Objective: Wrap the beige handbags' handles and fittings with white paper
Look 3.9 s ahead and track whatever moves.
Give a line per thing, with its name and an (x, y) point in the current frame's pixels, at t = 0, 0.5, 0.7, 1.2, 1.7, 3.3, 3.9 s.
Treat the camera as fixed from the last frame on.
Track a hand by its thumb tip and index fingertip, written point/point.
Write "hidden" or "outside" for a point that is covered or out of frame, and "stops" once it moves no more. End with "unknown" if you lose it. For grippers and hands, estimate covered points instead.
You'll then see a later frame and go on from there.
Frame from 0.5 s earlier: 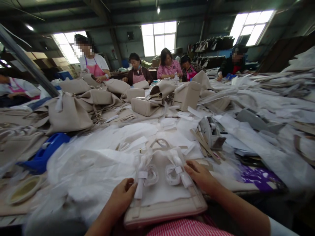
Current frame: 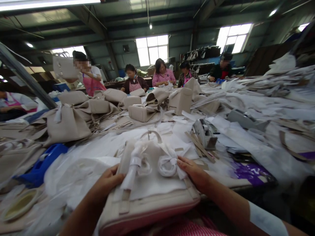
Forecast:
beige backpack with flap and gold clasp: (149, 185) (144, 176) (151, 174) (150, 178) (161, 184) (155, 167) (159, 182)
right hand: (177, 162)/(171, 159) (175, 155)/(166, 160) (178, 162)/(173, 163) (170, 162)/(167, 162) (170, 174)/(165, 167) (163, 186)/(157, 180) (160, 176)/(158, 157)

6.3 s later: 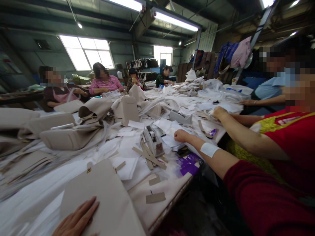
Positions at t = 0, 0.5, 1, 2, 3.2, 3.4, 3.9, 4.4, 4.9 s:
beige backpack with flap and gold clasp: hidden hidden (98, 213) outside outside outside outside outside outside
large white paper sheet: (172, 140) (169, 137) (160, 131) (75, 235) (88, 226) (83, 226) (95, 221) (93, 230) outside
right hand: (174, 139)/(175, 137) (171, 133)/(171, 132) (160, 121)/(159, 123) outside/(67, 229) (97, 203)/(99, 190) (88, 230)/(90, 203) (87, 196)/(92, 186) (74, 185)/(80, 171) (74, 225)/(81, 225)

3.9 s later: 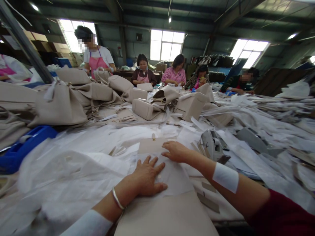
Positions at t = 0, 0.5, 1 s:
beige backpack with flap and gold clasp: (162, 200) (164, 202) (164, 208)
large white paper sheet: (162, 174) (165, 179) (168, 186)
right hand: (162, 155)/(163, 150) (153, 141)/(156, 135) (161, 167)/(161, 170)

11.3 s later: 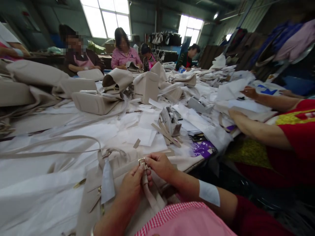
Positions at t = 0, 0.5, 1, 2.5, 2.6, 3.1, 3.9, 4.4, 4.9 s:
beige handbag with zippers and buckled strap: (121, 197) (120, 196) (126, 192) (114, 196) (114, 195) (112, 210) (119, 210) (121, 209) (116, 210)
small white paper piece: hidden hidden hidden (140, 138) (146, 131) (133, 158) (135, 174) (143, 173) (139, 174)
left hand: (146, 165)/(147, 164) (144, 165)/(146, 166) (145, 170)/(149, 170) (141, 169)/(145, 169) (140, 169)/(145, 168) (138, 173)/(144, 169) (139, 169)/(123, 157) (142, 170)/(146, 165) (141, 169)/(147, 169)
right hand: (146, 160)/(146, 166) (163, 149)/(166, 157) (156, 159)/(156, 156) (147, 138)/(147, 138) (154, 128)/(153, 127) (144, 149)/(139, 149) (140, 164)/(140, 169) (142, 165)/(143, 170) (148, 167)/(139, 170)

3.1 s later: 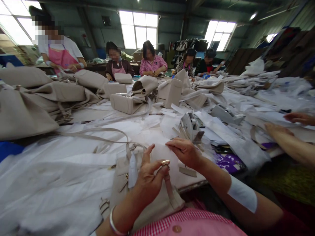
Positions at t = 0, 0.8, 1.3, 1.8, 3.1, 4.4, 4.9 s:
beige handbag with zippers and buckled strap: (143, 190) (144, 194) (146, 194) (144, 192) (142, 186) (143, 174) (142, 184)
small white paper piece: (160, 152) (158, 168) (165, 169) (163, 168) (167, 164) (167, 166) (173, 169)
left hand: (164, 166)/(168, 164) (162, 164)/(148, 151) (166, 165)/(168, 162) (165, 164)/(170, 166) (167, 168)/(170, 174) (166, 168)/(168, 175) (170, 176)/(171, 178)
right hand: (170, 147)/(165, 146) (164, 160)/(162, 165) (165, 161)/(165, 166) (173, 163)/(163, 164) (170, 164)/(169, 159) unknown

